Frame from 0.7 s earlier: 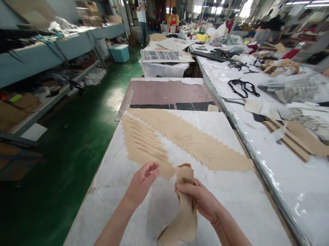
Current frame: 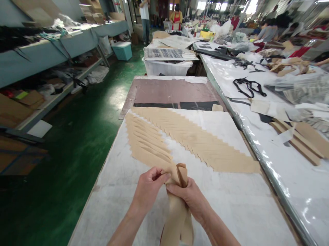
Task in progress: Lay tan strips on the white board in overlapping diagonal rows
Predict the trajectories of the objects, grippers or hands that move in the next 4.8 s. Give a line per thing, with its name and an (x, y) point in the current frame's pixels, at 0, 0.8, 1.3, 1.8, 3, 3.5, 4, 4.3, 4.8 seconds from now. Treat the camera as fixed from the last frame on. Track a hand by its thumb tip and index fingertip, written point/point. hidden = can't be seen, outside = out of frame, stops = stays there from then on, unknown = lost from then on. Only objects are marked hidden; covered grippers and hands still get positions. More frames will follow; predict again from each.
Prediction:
bundle of tan strips: (181, 204) (182, 199) (187, 195) (192, 201) outside (184, 202) (181, 196) (181, 195) (180, 199)
tan strip: (174, 202) (174, 203) (170, 200) (184, 210) (172, 227) (157, 181) (155, 172) (156, 171) (157, 170)
left hand: (169, 174)/(167, 178) (161, 169)/(160, 180) (163, 180)/(167, 182) (179, 184)/(178, 185) (160, 205)/(161, 201) (137, 165)/(138, 168) (136, 158)/(136, 163) (136, 158)/(135, 164) (138, 160)/(141, 158)
right hand: (168, 187)/(168, 185) (169, 195)/(165, 185) (183, 170)/(178, 178) (190, 182)/(178, 179) outside (177, 188)/(173, 191) (175, 181)/(174, 185) (176, 180)/(175, 185) (178, 182)/(174, 185)

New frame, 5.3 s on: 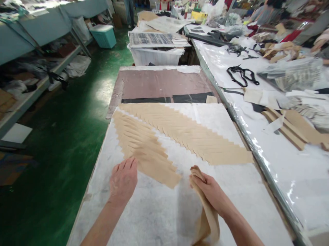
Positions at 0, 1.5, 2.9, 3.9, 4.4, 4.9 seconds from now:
bundle of tan strips: (207, 203) (181, 198) (193, 203) (190, 226) (191, 244) (196, 214)
tan strip: (158, 174) (151, 171) (151, 174) (151, 174) (151, 174) hidden
tan strip: hidden hidden hidden (188, 235) (177, 225) (160, 203)
left hand: (133, 167)/(137, 160) (132, 167)/(136, 161) (137, 165)/(138, 157) (181, 195)/(178, 202) (162, 189)/(163, 192) (135, 177)/(134, 177)
right hand: (193, 178)/(192, 184) (169, 176)/(171, 175) (181, 178)/(185, 180) (182, 215)/(177, 198) outside/(174, 232) (181, 216)/(186, 220)

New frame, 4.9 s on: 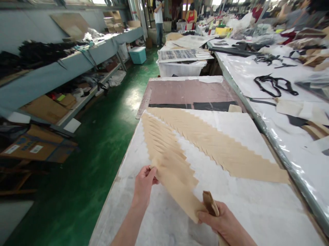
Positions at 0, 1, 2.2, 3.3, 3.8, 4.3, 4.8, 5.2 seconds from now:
bundle of tan strips: (213, 215) (209, 214) (207, 218) (216, 220) (223, 222) (219, 222) (215, 221) (211, 233)
tan strip: (179, 193) (177, 181) (175, 179) (179, 180) (179, 174) (179, 174) (179, 174) hidden
tan strip: hidden hidden hidden hidden hidden hidden (211, 228) (192, 209)
left hand: (157, 167)/(156, 169) (157, 164)/(155, 170) (156, 164)/(155, 169) (162, 169)/(166, 165) (193, 184)/(192, 184) (206, 192)/(204, 199) (203, 197)/(195, 201) (178, 179)/(171, 182)
right hand: (198, 212)/(203, 219) (198, 191)/(200, 202) (200, 192)/(200, 199) unknown

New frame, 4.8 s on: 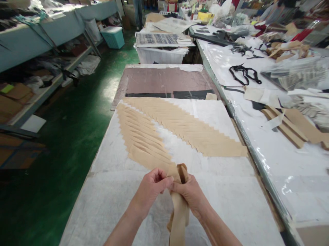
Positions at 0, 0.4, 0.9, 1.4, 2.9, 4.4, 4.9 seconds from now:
bundle of tan strips: (182, 197) (178, 207) (185, 200) (186, 199) (208, 223) (188, 219) (193, 216)
tan strip: (177, 203) (161, 190) (152, 177) (153, 176) (156, 175) stops
tan strip: hidden hidden hidden hidden hidden (182, 223) (174, 210)
left hand: (173, 179)/(167, 183) (151, 166)/(145, 170) (134, 160)/(131, 157) (134, 159)/(130, 154) (167, 177)/(166, 169) (179, 200)/(178, 193) (162, 180)/(162, 189)
right hand: (168, 186)/(171, 183) (165, 209)/(165, 199) (174, 191)/(179, 190) (178, 183)/(181, 185) (199, 207)/(194, 204) (177, 209)/(175, 193) (182, 202)/(183, 196)

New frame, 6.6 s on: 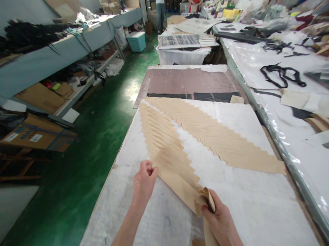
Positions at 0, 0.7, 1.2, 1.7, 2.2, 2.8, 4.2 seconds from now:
bundle of tan strips: (209, 220) (211, 224) (210, 223) (239, 234) (221, 228) (222, 232) (217, 223)
tan strip: (178, 189) (179, 187) (179, 184) (178, 178) stops
tan strip: hidden hidden hidden hidden (219, 235) (218, 233) (203, 224)
left hand: (156, 168)/(152, 164) (157, 169)/(153, 163) (158, 170)/(155, 164) (168, 177)/(170, 171) (216, 209)/(207, 203) (206, 199)/(206, 200) (195, 197)/(197, 187)
right hand: (203, 204)/(201, 193) (205, 203)/(204, 196) (205, 199)/(205, 195) (225, 211)/(221, 217) (210, 215)/(207, 203) (211, 211)/(205, 204) (208, 200)/(199, 191)

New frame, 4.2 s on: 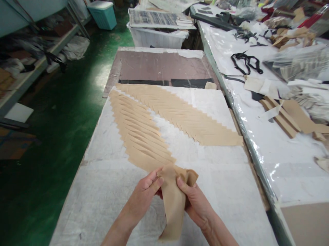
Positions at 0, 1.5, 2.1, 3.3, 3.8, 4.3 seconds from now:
bundle of tan strips: (185, 195) hidden (186, 202) (188, 207) (203, 215) (190, 219)
tan strip: (172, 198) (151, 184) (153, 178) (158, 173) stops
tan strip: hidden hidden hidden hidden (187, 209) (168, 210)
left hand: (166, 177)/(170, 169) (138, 170)/(141, 173) (135, 164)/(133, 170) (139, 168)/(142, 163) (172, 191)/(173, 189) (154, 184)/(149, 193)

